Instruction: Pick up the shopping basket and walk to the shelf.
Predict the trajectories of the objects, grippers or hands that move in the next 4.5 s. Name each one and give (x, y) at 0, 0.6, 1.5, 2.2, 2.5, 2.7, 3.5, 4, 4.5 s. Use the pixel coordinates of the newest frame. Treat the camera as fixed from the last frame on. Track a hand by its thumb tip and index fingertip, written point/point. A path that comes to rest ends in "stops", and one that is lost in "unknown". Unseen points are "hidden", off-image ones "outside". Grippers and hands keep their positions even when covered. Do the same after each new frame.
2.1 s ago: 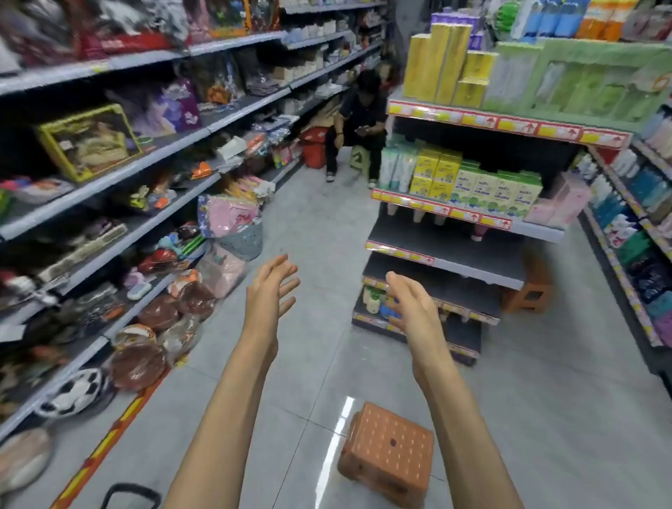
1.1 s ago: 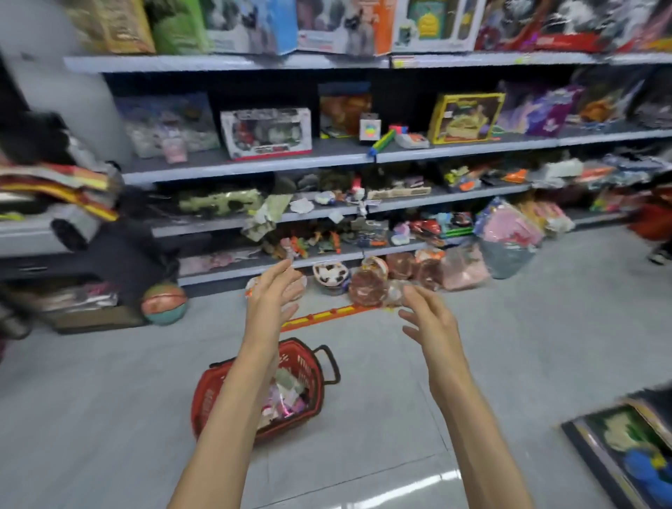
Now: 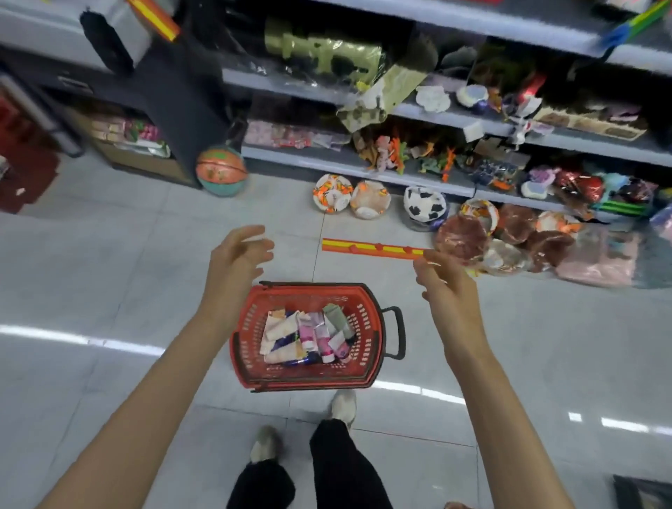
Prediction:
red shopping basket: (309, 336) (309, 336) (309, 331) (342, 332) (391, 340) (442, 359) outside outside outside
left hand: (265, 245)/(268, 231) (264, 291)/(263, 286) (250, 315)/(242, 313) (286, 297)/(281, 289) (339, 280)/(351, 280) (390, 278)/(407, 285) (661, 395)/(650, 387) outside outside
right hand: (419, 259)/(421, 250) (367, 298)/(371, 296) (369, 322)/(380, 306) (407, 342)/(426, 326) (472, 378)/(492, 361) (527, 417)/(555, 404) outside outside outside

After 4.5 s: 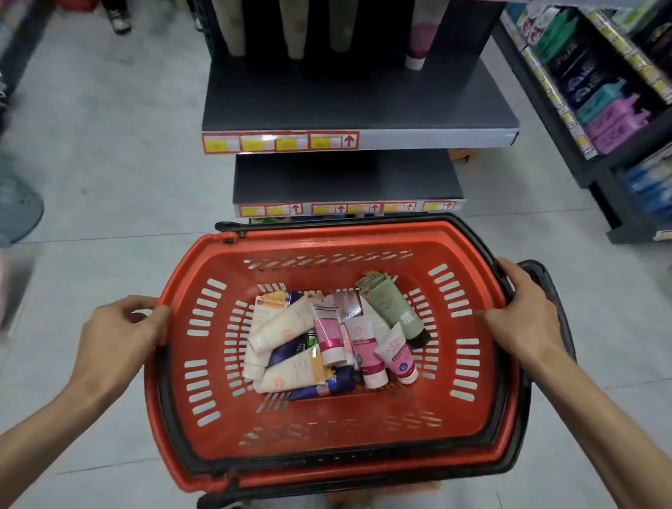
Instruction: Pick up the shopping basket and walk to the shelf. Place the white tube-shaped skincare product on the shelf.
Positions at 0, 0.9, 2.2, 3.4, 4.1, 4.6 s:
red shopping basket: (338, 357) (367, 290) (355, 299) stops
white tube with purple tag: (281, 326) (281, 326) (281, 326) (281, 326) (281, 326) (333, 296)
left hand: (164, 314)/(175, 315) (280, 262)/(278, 261) (342, 193)/(345, 176) (360, 220)/(362, 197) (335, 299)/(332, 280) (318, 307)/(326, 283)
right hand: (477, 316)/(498, 262) (450, 265)/(458, 240) (403, 187)/(404, 186) (419, 224)/(418, 209) (370, 244)/(367, 237) (364, 243)/(360, 237)

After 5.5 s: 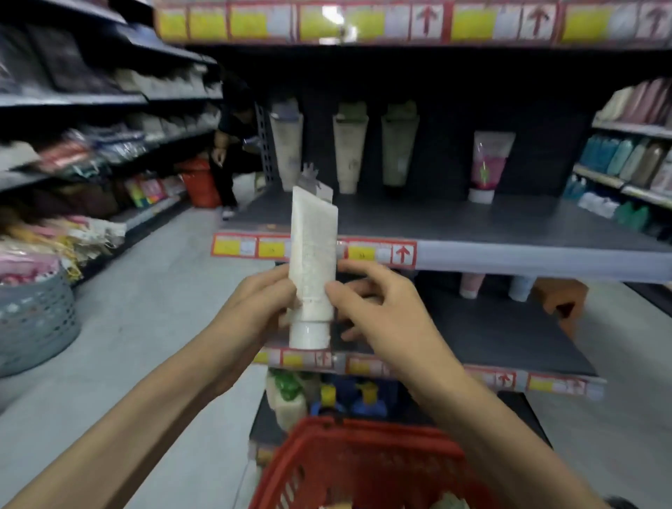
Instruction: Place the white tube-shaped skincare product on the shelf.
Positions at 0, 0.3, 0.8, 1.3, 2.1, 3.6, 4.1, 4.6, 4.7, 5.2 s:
white tube with purple tag: (313, 262) (292, 155) (279, 154) (282, 156) (277, 148) stops
white tube with orange tag: outside outside outside outside outside outside outside outside (387, 487) (393, 309)
left hand: (304, 305)/(338, 278) (280, 194)/(304, 172) (265, 186)/(272, 164) (265, 174)/(263, 158) (347, 264)/(350, 231) (332, 418)/(345, 406) (330, 428)/(344, 412) (341, 397)/(352, 392) (333, 385)/(346, 380) (397, 345)/(384, 312)
right hand: (327, 284)/(329, 267) (302, 172)/(301, 166) (279, 179)/(278, 167) (287, 179)/(294, 162) (362, 257)/(360, 221) outside outside outside outside (381, 354)/(410, 357)

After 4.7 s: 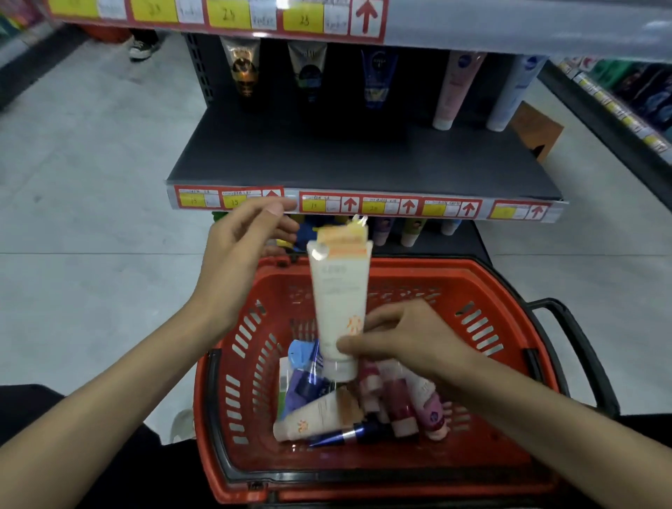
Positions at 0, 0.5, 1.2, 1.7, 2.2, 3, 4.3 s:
white tube with orange tag: (340, 302) (343, 48) outside outside outside outside outside
left hand: (276, 209)/(293, 205) (353, 128)/(336, 88) outside outside outside (238, 16)/outside (308, 291)/(327, 281)
right hand: (340, 350)/(350, 343) (331, 149)/(371, 149) outside outside outside (286, 12)/outside (328, 421)/(326, 397)

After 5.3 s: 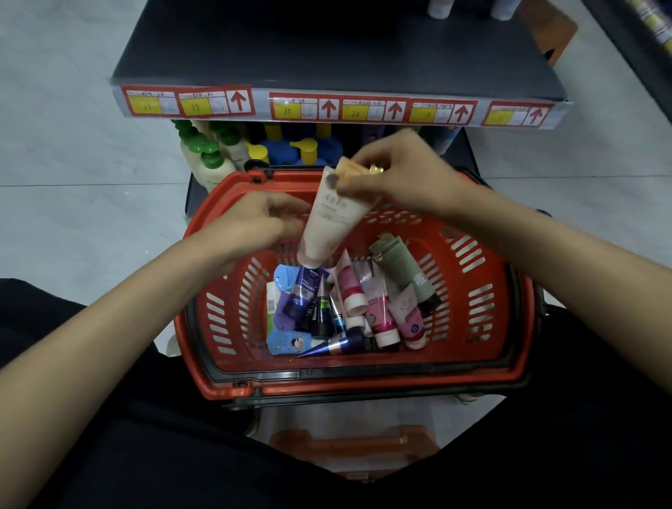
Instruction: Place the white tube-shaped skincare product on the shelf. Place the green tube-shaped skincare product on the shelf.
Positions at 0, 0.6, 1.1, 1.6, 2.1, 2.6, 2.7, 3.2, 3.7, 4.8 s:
white tube with orange tag: (334, 215) (346, 129) (333, 68) outside hidden outside outside outside stops
green tube with black cap: (405, 272) (405, 272) (405, 272) (405, 272) (405, 272) (405, 272) (405, 272) (405, 272) (405, 272) (360, 297)
left hand: (303, 232)/(313, 211) (342, 199)/(348, 171) (335, 154)/(331, 118) outside unknown
right hand: (337, 185)/(345, 186) (409, 112)/(387, 127) (351, 131)/(355, 92) outside unknown

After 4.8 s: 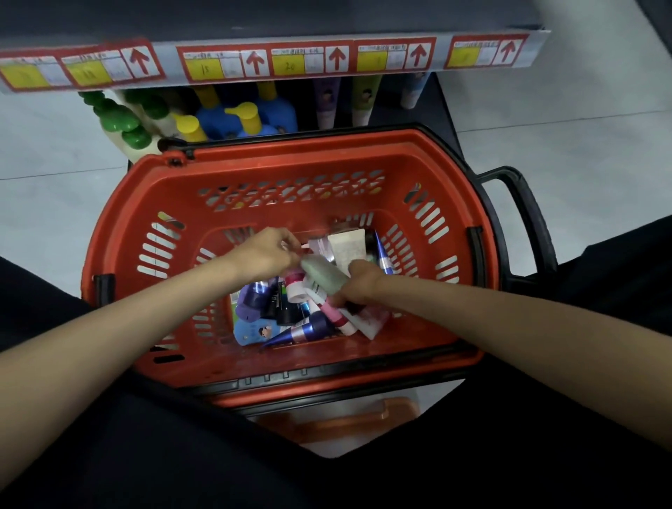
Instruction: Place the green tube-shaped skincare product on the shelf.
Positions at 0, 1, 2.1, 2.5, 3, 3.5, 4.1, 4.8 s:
green tube with black cap: (328, 278) (287, 160) outside hidden hidden hidden outside hidden
left hand: (298, 257)/(301, 253) (179, 121)/(192, 149) outside unknown
right hand: (334, 304)/(346, 282) (339, 178)/(304, 194) outside unknown

